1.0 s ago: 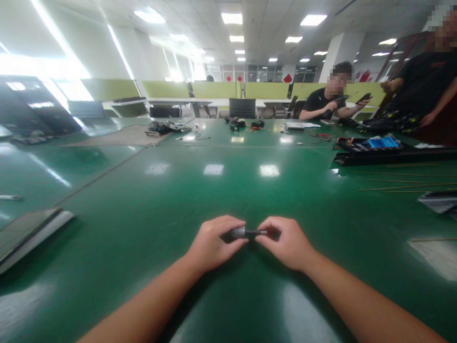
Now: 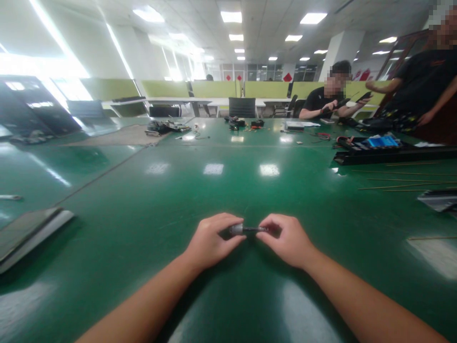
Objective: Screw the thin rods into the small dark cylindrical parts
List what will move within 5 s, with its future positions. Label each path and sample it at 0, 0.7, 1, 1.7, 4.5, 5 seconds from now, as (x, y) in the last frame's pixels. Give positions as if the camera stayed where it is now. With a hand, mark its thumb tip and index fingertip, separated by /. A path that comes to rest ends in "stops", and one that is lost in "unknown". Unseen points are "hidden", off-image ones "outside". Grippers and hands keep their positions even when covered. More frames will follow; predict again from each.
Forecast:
dark cylindrical part with thin rod: (243, 230) (242, 228) (242, 228) (233, 218) hidden hidden
left hand: (244, 236)/(245, 225) (242, 235)/(243, 223) (242, 234)/(243, 223) (236, 225)/(232, 213) unknown
right hand: (261, 235)/(260, 233) (262, 233)/(261, 232) (262, 233)/(261, 231) (263, 230)/(264, 229) (264, 292)/(242, 264) (262, 290)/(242, 265)

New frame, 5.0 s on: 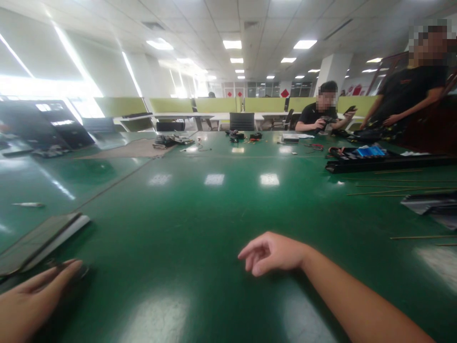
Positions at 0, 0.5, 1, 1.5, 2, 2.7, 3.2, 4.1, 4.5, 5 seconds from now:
dark cylindrical part with thin rod: hidden hidden (245, 219) (251, 225) (246, 223) (246, 227) stops
right hand: (255, 280)/(238, 261) (252, 273)/(240, 258) (255, 236)/(252, 219) (255, 244)/(249, 226) (255, 240)/(253, 218) (254, 240)/(251, 223) (253, 235)/(250, 230) stops

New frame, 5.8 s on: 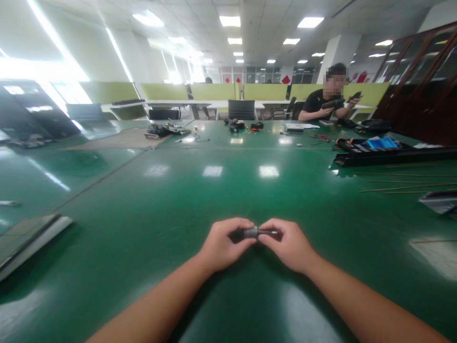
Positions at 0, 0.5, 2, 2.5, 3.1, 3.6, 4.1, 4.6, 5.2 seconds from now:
left hand: (254, 240)/(254, 228) (254, 241)/(254, 229) (253, 238)/(253, 227) (252, 238)/(251, 226) (252, 236)/(251, 226) (251, 236)/(251, 225) (250, 234)/(250, 224) stops
right hand: (261, 237)/(258, 235) (262, 237)/(258, 234) (262, 235)/(260, 233) (263, 234)/(260, 232) (264, 234)/(261, 231) (264, 233)/(262, 230) stops

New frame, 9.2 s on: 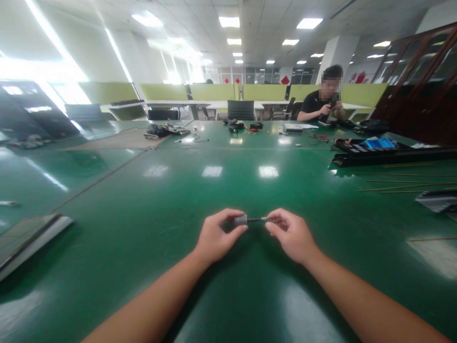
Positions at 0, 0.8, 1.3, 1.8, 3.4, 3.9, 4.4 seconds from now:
dark cylindrical part with thin rod: (246, 219) (207, 201) (81, 257) hidden hidden hidden hidden
left hand: (245, 227)/(244, 216) (220, 206)/(212, 198) (102, 258)/(90, 258) unknown
right hand: (268, 224)/(267, 223) (270, 216)/(269, 228) (275, 210)/(279, 235) (259, 234)/(259, 238) (263, 215)/(250, 241) (262, 216)/(250, 243) (260, 218)/(250, 243)

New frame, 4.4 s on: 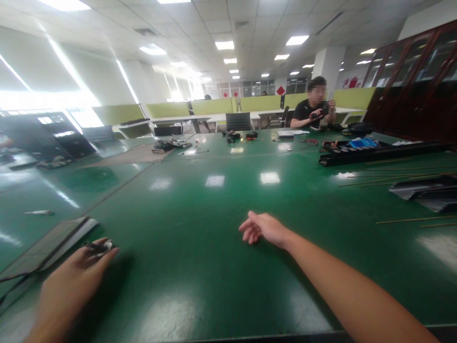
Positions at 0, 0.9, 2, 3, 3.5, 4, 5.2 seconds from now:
right hand: (247, 211)/(241, 231) (254, 226)/(248, 214) (248, 229)/(244, 222) (247, 227)/(246, 227) stops

